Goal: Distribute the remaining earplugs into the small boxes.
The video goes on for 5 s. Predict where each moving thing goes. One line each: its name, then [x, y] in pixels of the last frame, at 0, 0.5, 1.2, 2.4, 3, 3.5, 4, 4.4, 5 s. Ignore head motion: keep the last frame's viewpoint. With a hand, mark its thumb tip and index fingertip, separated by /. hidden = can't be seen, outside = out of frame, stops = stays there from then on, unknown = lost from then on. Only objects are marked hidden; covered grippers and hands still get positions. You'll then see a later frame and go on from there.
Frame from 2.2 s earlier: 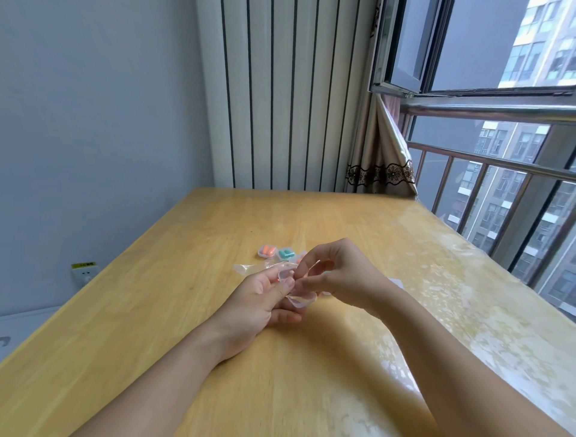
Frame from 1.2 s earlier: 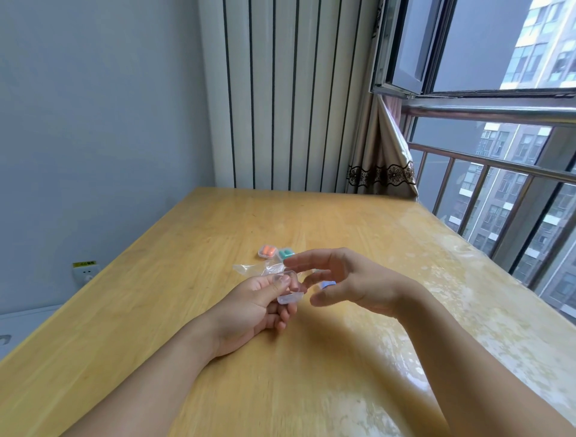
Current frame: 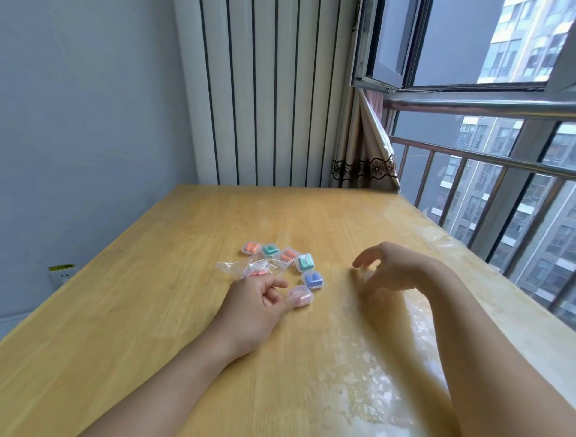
small clear hinged box: hidden [278, 269] hidden [264, 276] [268, 285] [270, 284] [282, 312] [282, 322] [282, 322]
clear plastic bag: [256, 267] [256, 267] [256, 267] [256, 267] [256, 267] [256, 267] [256, 267] [252, 273] [261, 288]
left hand: [303, 294]/[293, 286] [288, 283]/[279, 263] [277, 296]/[277, 292] [275, 279]/[276, 277] [286, 292]/[282, 286] [271, 286]/[279, 283] [274, 298]/[267, 297] [248, 287]/[255, 260] [249, 289]/[258, 289]
right hand: [364, 287]/[352, 266] [276, 268]/[276, 264] [270, 287]/[272, 287] [277, 273]/[275, 278] [276, 286]/[274, 281] [292, 289]/[281, 285] [289, 295]/[285, 296] [277, 279]/[275, 296] [273, 283]/[279, 296]

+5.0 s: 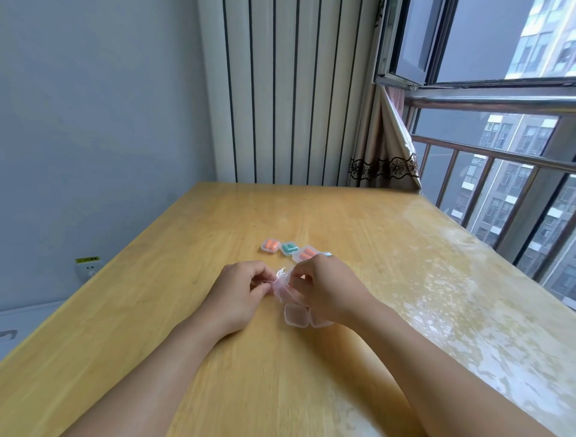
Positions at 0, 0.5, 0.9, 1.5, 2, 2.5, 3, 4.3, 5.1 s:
small clear hinged box: [305, 316] [305, 316] [305, 316] [305, 316] [305, 316] [305, 316] [300, 294] [292, 279] [292, 273]
clear plastic bag: [284, 285] [288, 282] [291, 283] [293, 286] [292, 282] [269, 274] [247, 264] stops
pair of pink earplugs: hidden hidden hidden hidden hidden [303, 254] [317, 242] [299, 267] [287, 277]
left hand: [269, 286]/[279, 286] [277, 290]/[275, 291] [272, 285]/[272, 288] [274, 287]/[275, 288] [278, 289]/[276, 291] [262, 274]/[262, 261] [301, 309]/[286, 294] [293, 270]/[312, 274] [295, 284]/[308, 282]
right hand: [294, 281]/[300, 293] [301, 292]/[299, 297] [304, 274]/[311, 284] [298, 284]/[303, 289] [315, 280]/[312, 282] [299, 263]/[291, 273] [312, 252]/[307, 263] [288, 278]/[305, 288] [281, 274]/[303, 291]

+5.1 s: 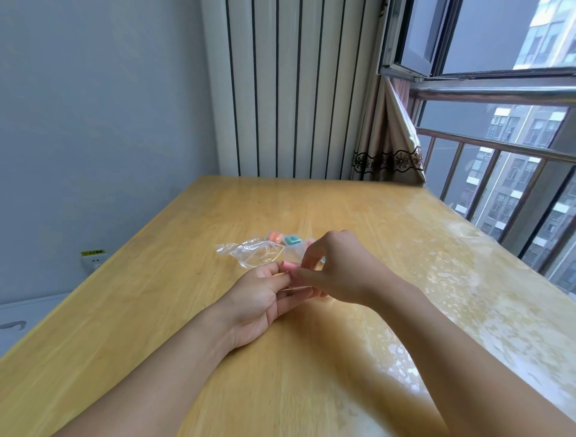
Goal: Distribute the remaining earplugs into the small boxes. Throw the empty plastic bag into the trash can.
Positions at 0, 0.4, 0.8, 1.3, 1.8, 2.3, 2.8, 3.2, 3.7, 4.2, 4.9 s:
small clear hinged box: [295, 263] [294, 267] [293, 270] [294, 273] [292, 269] [294, 272] [281, 259] [289, 262] [285, 258] [300, 265] [333, 232]
pair of pink earplugs: [290, 268] [289, 268] [294, 266] [299, 272] [297, 273] [292, 268] [286, 263] [294, 268] [289, 265] [295, 269] [333, 233]
left hand: [298, 275]/[310, 273] [300, 276]/[308, 277] [295, 272]/[303, 274] [295, 272]/[308, 269] [290, 267]/[302, 265] [299, 265]/[312, 269] [296, 265]/[308, 267] [304, 276]/[313, 277] [290, 252]/[305, 272] [305, 249]/[314, 284] [289, 250]/[292, 263]
right hand: [285, 265]/[306, 282] [286, 265]/[288, 255] [302, 258]/[301, 257] [294, 282]/[290, 268] [293, 272]/[294, 270] [291, 270]/[297, 269] [293, 280]/[290, 246] [294, 290]/[281, 244] [286, 277]/[286, 252] [287, 278]/[297, 261] [330, 231]/[331, 234]

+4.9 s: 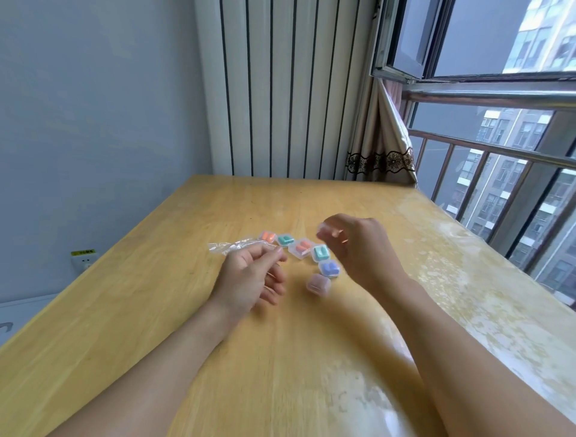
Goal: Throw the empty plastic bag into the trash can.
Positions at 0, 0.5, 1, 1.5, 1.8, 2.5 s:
small clear hinged box: [326, 232] [364, 258] hidden hidden hidden hidden
clear plastic bag: [240, 246] [254, 240] [363, 269] outside outside outside
pair of pink earplugs: [326, 232] [364, 258] hidden hidden hidden hidden
left hand: [282, 249]/[285, 262] [238, 257]/[241, 261] [331, 237]/[329, 247] outside outside outside
right hand: [323, 230]/[323, 234] [369, 239]/[359, 223] [347, 276]/[345, 250] outside outside outside

